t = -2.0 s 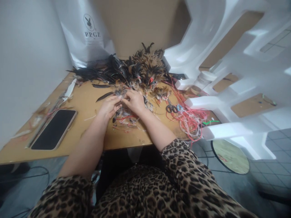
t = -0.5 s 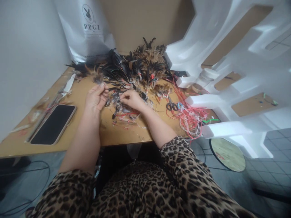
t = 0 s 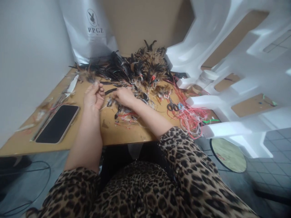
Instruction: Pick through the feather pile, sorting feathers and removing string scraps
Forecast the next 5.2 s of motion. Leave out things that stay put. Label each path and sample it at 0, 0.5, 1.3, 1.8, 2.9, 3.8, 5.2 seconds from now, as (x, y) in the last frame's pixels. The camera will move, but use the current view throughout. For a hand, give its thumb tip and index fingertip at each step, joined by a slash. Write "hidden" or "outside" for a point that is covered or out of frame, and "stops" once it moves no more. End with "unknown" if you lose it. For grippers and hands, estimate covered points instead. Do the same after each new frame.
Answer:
small bunch of brown-grey feathers: (89, 76) (93, 77) (120, 87) (121, 87) (119, 89) (99, 79) (117, 86)
left hand: (99, 83)/(99, 83) (102, 83)/(102, 84) (121, 95)/(121, 94) (122, 95)/(122, 94) (122, 95)/(122, 96) (106, 85)/(106, 86) (120, 93)/(120, 93)
right hand: (116, 97)/(115, 99) (120, 93)/(121, 95) (126, 88)/(126, 89) (125, 91)/(128, 94) (122, 91)/(124, 93) (117, 96)/(116, 97) (126, 91)/(126, 93)

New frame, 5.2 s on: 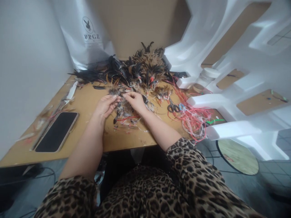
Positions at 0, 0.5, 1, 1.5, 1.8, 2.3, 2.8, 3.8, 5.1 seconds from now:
small bunch of brown-grey feathers: (114, 90) (120, 91) (121, 92) (122, 92) (123, 92) (96, 87) (100, 87) (119, 95) (118, 91)
left hand: (118, 97)/(118, 97) (121, 99)/(121, 99) (123, 101)/(123, 102) (125, 103)/(124, 104) (125, 103)/(124, 104) (103, 92)/(103, 94) (107, 92)/(107, 94) (122, 102)/(122, 103) (120, 99)/(120, 100)
right hand: (124, 94)/(124, 97) (124, 95)/(125, 98) (124, 97)/(125, 100) (123, 99)/(125, 101) (123, 99)/(125, 101) (128, 98)/(127, 98) (129, 97)/(126, 98) (126, 99)/(125, 100) (123, 97)/(124, 98)

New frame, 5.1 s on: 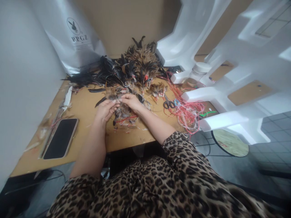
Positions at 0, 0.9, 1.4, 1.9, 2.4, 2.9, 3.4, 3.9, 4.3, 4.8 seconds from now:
small bunch of brown-grey feathers: (114, 94) (116, 96) (107, 94) (106, 94) (105, 94) (97, 93) (99, 93) stops
greyish string scrap: hidden hidden hidden hidden hidden hidden (117, 90) (139, 104) hidden hidden
left hand: (117, 102)/(117, 102) (119, 104)/(119, 105) (113, 100)/(113, 102) (111, 99)/(111, 100) (110, 98)/(110, 100) (104, 96)/(104, 98) (104, 96)/(104, 98) stops
right hand: (119, 100)/(120, 100) (118, 101)/(121, 102) (130, 97)/(129, 97) (123, 99)/(118, 96) (142, 107)/(140, 105) (119, 99)/(116, 98) (117, 83)/(117, 85) (132, 98)/(134, 101) (123, 97)/(123, 97) (117, 81)/(116, 82)

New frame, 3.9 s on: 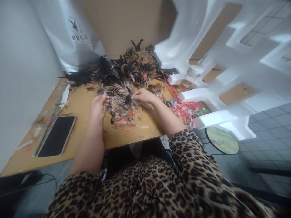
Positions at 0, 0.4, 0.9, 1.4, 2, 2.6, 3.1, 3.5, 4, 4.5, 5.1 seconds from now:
small bunch of brown-grey feathers: (100, 90) (100, 90) (99, 90) (101, 91) (102, 91) (100, 91) (100, 90) (100, 90) (102, 91) (103, 91) (113, 95)
white string scrap: hidden hidden (109, 79) (135, 109) hidden hidden hidden hidden hidden hidden hidden
left hand: (106, 95)/(106, 97) (106, 94)/(106, 96) (105, 94)/(105, 96) (106, 95)/(107, 97) (107, 96)/(108, 97) (106, 95)/(107, 97) (106, 95)/(107, 97) (106, 94)/(106, 96) (108, 95)/(107, 97) (110, 96)/(109, 96) (117, 100)/(116, 102)
right hand: (131, 97)/(133, 99) (122, 96)/(121, 96) (117, 80)/(115, 80) (143, 105)/(141, 106) (123, 104)/(124, 105) (134, 99)/(133, 98) (120, 99)/(120, 99) (126, 97)/(126, 96) (124, 98)/(124, 100) (125, 98)/(125, 98) (126, 101)/(125, 101)

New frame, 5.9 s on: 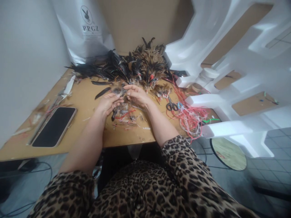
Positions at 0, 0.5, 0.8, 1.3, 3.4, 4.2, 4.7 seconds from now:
small bunch of brown-grey feathers: (117, 90) (118, 90) (117, 90) (111, 87) (109, 85) (117, 90) (115, 87)
left hand: (121, 96)/(121, 96) (122, 97)/(122, 97) (121, 97)/(121, 96) (117, 93)/(117, 94) (116, 92)/(116, 93) (121, 96)/(120, 98) (119, 93)/(119, 95)
right hand: (126, 94)/(125, 89) (127, 91)/(126, 86) (127, 92)/(126, 87) (128, 87)/(128, 86) unknown

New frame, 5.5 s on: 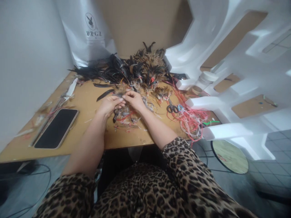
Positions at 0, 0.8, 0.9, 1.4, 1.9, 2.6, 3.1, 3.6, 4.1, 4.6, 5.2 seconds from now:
small bunch of brown-grey feathers: (119, 91) (113, 89) (113, 89) (114, 91) (116, 90) (118, 91) (119, 92) (118, 92) (119, 91) (121, 90) (122, 91)
left hand: (124, 100)/(123, 101) (117, 94)/(118, 95) (118, 94)/(118, 95) (120, 96)/(120, 96) (120, 96)/(120, 96) (123, 98)/(124, 99) (124, 99)/(124, 100) (123, 98)/(122, 100) (124, 99)/(123, 101) stops
right hand: (123, 96)/(124, 98) (129, 103)/(131, 104) (129, 103)/(131, 104) (129, 95)/(129, 95) (129, 96)/(129, 93) (125, 96)/(125, 95) (123, 96)/(125, 96) (123, 96)/(125, 96) stops

